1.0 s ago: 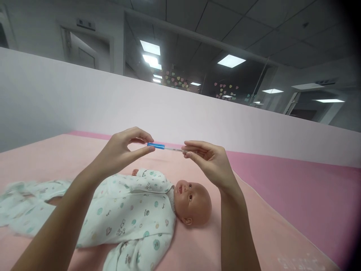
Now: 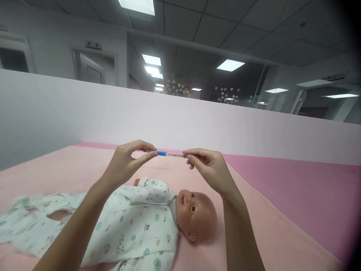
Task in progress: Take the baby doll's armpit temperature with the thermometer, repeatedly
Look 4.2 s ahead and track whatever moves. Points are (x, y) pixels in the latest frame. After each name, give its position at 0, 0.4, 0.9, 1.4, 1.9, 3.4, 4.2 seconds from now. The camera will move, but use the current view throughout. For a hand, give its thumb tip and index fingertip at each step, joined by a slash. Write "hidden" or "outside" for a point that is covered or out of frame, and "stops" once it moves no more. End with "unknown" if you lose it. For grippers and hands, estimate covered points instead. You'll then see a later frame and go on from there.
glass thermometer with blue end: (170, 154) (192, 153) (237, 237) (237, 241) stops
left hand: (158, 152)/(156, 153) (161, 157)/(162, 153) (168, 191)/(172, 190) (166, 202)/(170, 206) (165, 200)/(167, 203) (161, 203)/(166, 202) (160, 214)/(166, 208)
right hand: (190, 156)/(183, 154) (215, 159)/(207, 157) (254, 249)/(246, 247) (176, 216)/(171, 215) (173, 219)/(166, 209) (168, 208)/(161, 200) (167, 212)/(159, 204)

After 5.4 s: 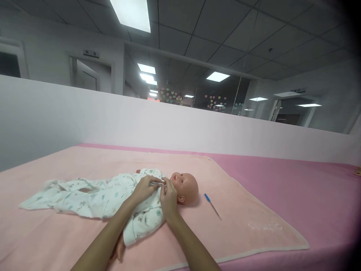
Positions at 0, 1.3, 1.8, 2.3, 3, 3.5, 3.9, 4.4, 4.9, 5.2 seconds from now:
left hand: (159, 184)/(163, 181) (156, 184)/(161, 186) (160, 185)/(161, 184) (159, 184)/(161, 185) (158, 185)/(161, 186) (160, 182)/(160, 187) (159, 181)/(159, 188) (160, 179)/(159, 187) (161, 182)/(162, 185) (158, 184)/(161, 183)
right hand: (165, 185)/(161, 178) (165, 185)/(160, 185) (165, 185)/(161, 183) (165, 186)/(161, 181) (166, 186)/(161, 185) (165, 188)/(161, 189) (163, 188)/(160, 187) (162, 186)/(160, 184) (162, 189)/(162, 179) (164, 187)/(161, 178)

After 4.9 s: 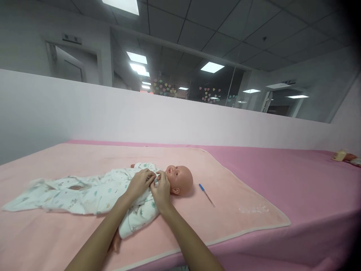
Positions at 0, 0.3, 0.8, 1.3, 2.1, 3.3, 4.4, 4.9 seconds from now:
left hand: (155, 175)/(157, 179) (152, 178)/(155, 177) (139, 176)/(142, 175) (140, 175)/(143, 176) (140, 178)/(143, 178) (143, 179)/(144, 176) (139, 179)/(145, 176) (138, 180)/(143, 180)
right hand: (157, 182)/(156, 173) (158, 181)/(155, 172) (146, 180)/(141, 180) (144, 179)/(141, 176) (147, 181)/(142, 177) (147, 179)/(143, 177) (147, 179)/(143, 179) (148, 180)/(145, 181)

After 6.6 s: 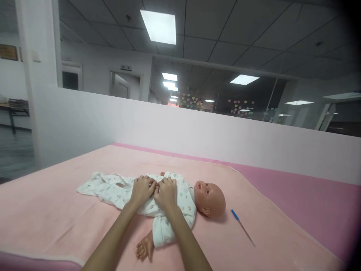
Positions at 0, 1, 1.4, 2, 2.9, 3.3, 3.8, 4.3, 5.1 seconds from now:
left hand: (156, 182)/(156, 186) (151, 186)/(153, 189) (154, 181)/(157, 183) (158, 188)/(160, 188) (158, 190)/(160, 190) (157, 189)/(159, 191) (158, 188)/(160, 191) (158, 185)/(157, 193) (155, 182)/(154, 182)

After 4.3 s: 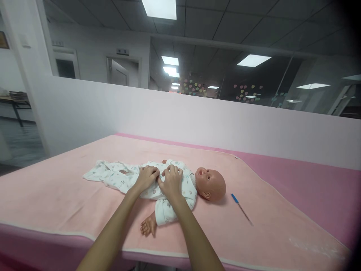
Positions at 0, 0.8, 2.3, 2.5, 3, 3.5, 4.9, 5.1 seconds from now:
glass thermometer with blue end: (242, 209) (242, 209) (243, 208) (242, 207) (244, 206) (233, 152) (178, 160) (177, 161)
left hand: (158, 171)/(158, 178) (156, 168)/(155, 168) (164, 169)/(164, 169) (165, 170)/(166, 170) (184, 174)/(188, 176) (168, 163)/(170, 160) (164, 162)/(170, 155) (163, 162)/(169, 155)
right hand: (160, 176)/(163, 176) (160, 174)/(163, 173) (251, 217)/(247, 217) (251, 218)/(249, 220) (255, 217)/(250, 219) (243, 165)/(237, 165) (192, 163)/(190, 158) (192, 163)/(190, 159)

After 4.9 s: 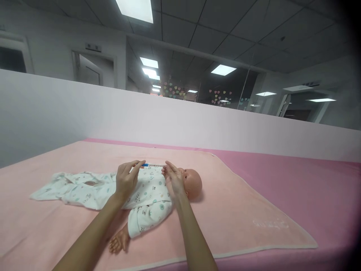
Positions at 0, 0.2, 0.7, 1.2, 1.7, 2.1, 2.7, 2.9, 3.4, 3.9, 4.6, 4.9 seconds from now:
glass thermometer with blue end: (153, 165) (153, 165) (152, 166) (152, 166) (152, 166) (152, 166) (151, 167) (152, 168) (153, 168) (159, 152) (171, 145) (190, 135)
left hand: (138, 168)/(145, 161) (137, 168)/(144, 161) (136, 169)/(140, 163) (136, 169)/(140, 164) (137, 169)/(140, 164) (137, 169)/(140, 163) (138, 170)/(142, 164) (138, 170)/(142, 164) (140, 171)/(144, 165) (137, 171)/(142, 164) (139, 173)/(144, 170) (142, 174)/(147, 173)
right hand: (168, 166)/(167, 162) (167, 166)/(166, 162) (168, 167)/(166, 164) (168, 167)/(166, 164) (168, 167)/(166, 165) (168, 167)/(166, 166) (169, 168)/(167, 168) (169, 167)/(167, 169) (169, 166)/(166, 166) (180, 147)/(182, 148) (186, 142)/(182, 147) (220, 130)/(217, 133)

